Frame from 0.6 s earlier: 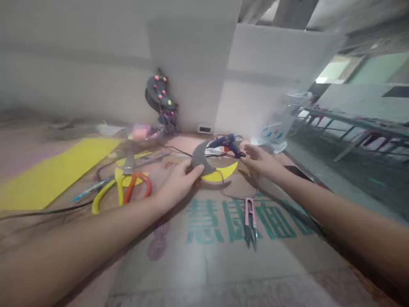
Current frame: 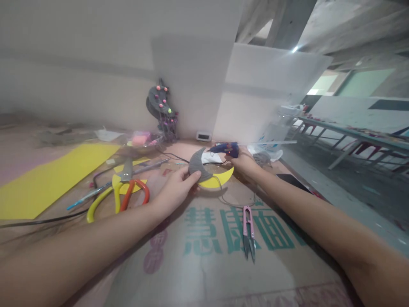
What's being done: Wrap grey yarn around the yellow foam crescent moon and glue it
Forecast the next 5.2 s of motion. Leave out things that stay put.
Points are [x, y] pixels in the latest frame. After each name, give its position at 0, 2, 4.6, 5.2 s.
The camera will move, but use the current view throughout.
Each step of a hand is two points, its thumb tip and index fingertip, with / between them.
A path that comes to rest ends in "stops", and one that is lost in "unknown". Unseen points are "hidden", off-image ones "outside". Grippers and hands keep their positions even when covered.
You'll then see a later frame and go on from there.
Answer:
dark blue hot glue gun: [227, 149] [248, 181] [224, 150] [227, 153]
grey yarn strand: [222, 194] [222, 194] [222, 194] [224, 186]
right hand: [225, 157]/[227, 152] [237, 185]/[241, 193] [221, 157]/[225, 156] [225, 182]/[218, 173]

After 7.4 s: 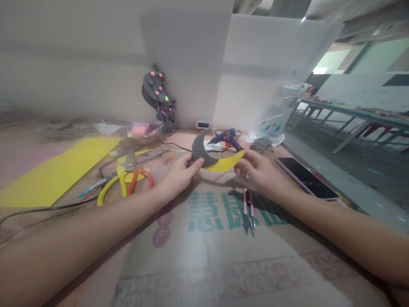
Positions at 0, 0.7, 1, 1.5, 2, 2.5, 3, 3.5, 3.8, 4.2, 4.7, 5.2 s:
yellow foam crescent moon partly wrapped in grey yarn: [211, 163] [206, 171] [210, 176] [213, 174] [213, 175] [213, 173] [210, 167] [211, 168] stops
pink thread snips: [248, 211] [248, 211] [248, 211] [248, 211] [248, 211] [248, 211] [248, 211] [244, 216] [245, 190] [222, 173] hidden hidden
grey yarn strand: [230, 171] [219, 183] [216, 182] [222, 171] [220, 176] [227, 168] [229, 160] [224, 190] stops
left hand: [206, 159]/[203, 167] [207, 159]/[212, 162] [212, 167]/[213, 171] [211, 168]/[208, 176] [213, 170]/[207, 183] [210, 167]/[206, 177] [207, 162]/[204, 174] [208, 163]/[204, 177] [207, 164]/[205, 176] [208, 165]/[202, 179] [208, 166]/[207, 174] [209, 164]/[202, 178]
right hand: [237, 158]/[236, 165] [224, 174]/[222, 177] [216, 177]/[215, 181] [224, 172]/[222, 169] [223, 176]/[220, 178] [231, 167]/[232, 171] [236, 155]/[235, 158] [248, 212]/[247, 210] [250, 194]/[253, 194] [232, 167]/[225, 158] [243, 158]/[239, 151] [231, 145]/[229, 140]

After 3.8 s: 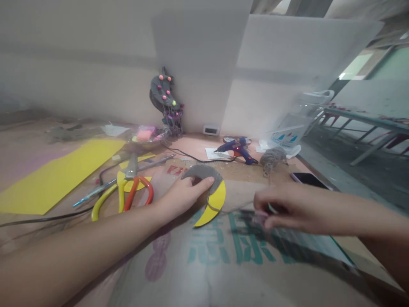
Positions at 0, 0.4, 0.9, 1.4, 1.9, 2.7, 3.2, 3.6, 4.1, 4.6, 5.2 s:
dark blue hot glue gun: [237, 146] [237, 146] [237, 146] [236, 147] [247, 140] [260, 186] [256, 196] [254, 197] stops
pink thread snips: [258, 217] [230, 189] hidden hidden hidden hidden hidden hidden hidden hidden hidden
left hand: [214, 179]/[210, 191] [214, 180]/[207, 195] [214, 181]/[212, 188] [216, 179]/[207, 194] [214, 180]/[213, 185] [209, 176]/[207, 183] stops
right hand: [263, 221]/[267, 222] [242, 184]/[234, 172] [254, 172]/[249, 164] [240, 156]/[238, 150] [239, 149]/[239, 152] [249, 194]/[247, 195] [244, 203]/[245, 202] [242, 204]/[245, 203] [239, 204]/[244, 201] stops

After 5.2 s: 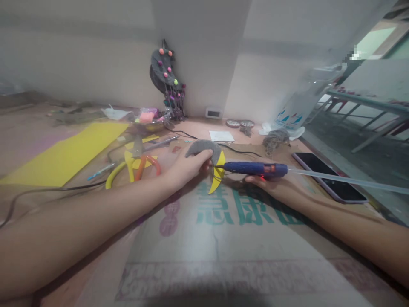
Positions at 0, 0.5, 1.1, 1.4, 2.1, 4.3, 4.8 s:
dark blue hot glue gun: [256, 169] [255, 170] [256, 169] [256, 169] hidden [262, 160] [268, 156]

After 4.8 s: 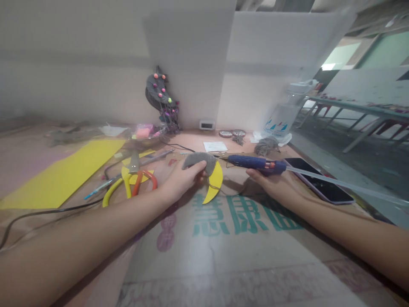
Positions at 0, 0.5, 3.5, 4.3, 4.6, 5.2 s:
dark blue hot glue gun: [258, 164] [253, 172] hidden [229, 136] stops
grey yarn strand: [229, 191] [229, 191] [229, 191] [229, 191] [229, 191] [217, 187]
right hand: [247, 167]/[251, 169] [242, 177]/[246, 180] unknown

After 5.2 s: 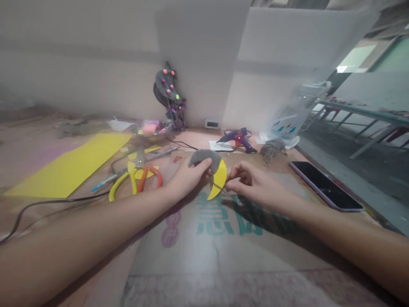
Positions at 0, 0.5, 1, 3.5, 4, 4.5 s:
yellow foam crescent moon partly wrapped in grey yarn: [218, 165] [219, 167] hidden [224, 182] [225, 177] hidden
grey yarn strand: [225, 187] [227, 179] [231, 179] [233, 175] [238, 170] [236, 170]
right hand: [227, 184]/[230, 179] [229, 183]/[223, 176] [237, 176]/[235, 178] [232, 171]/[234, 176] [241, 161]/[239, 160] [233, 170]/[234, 179]

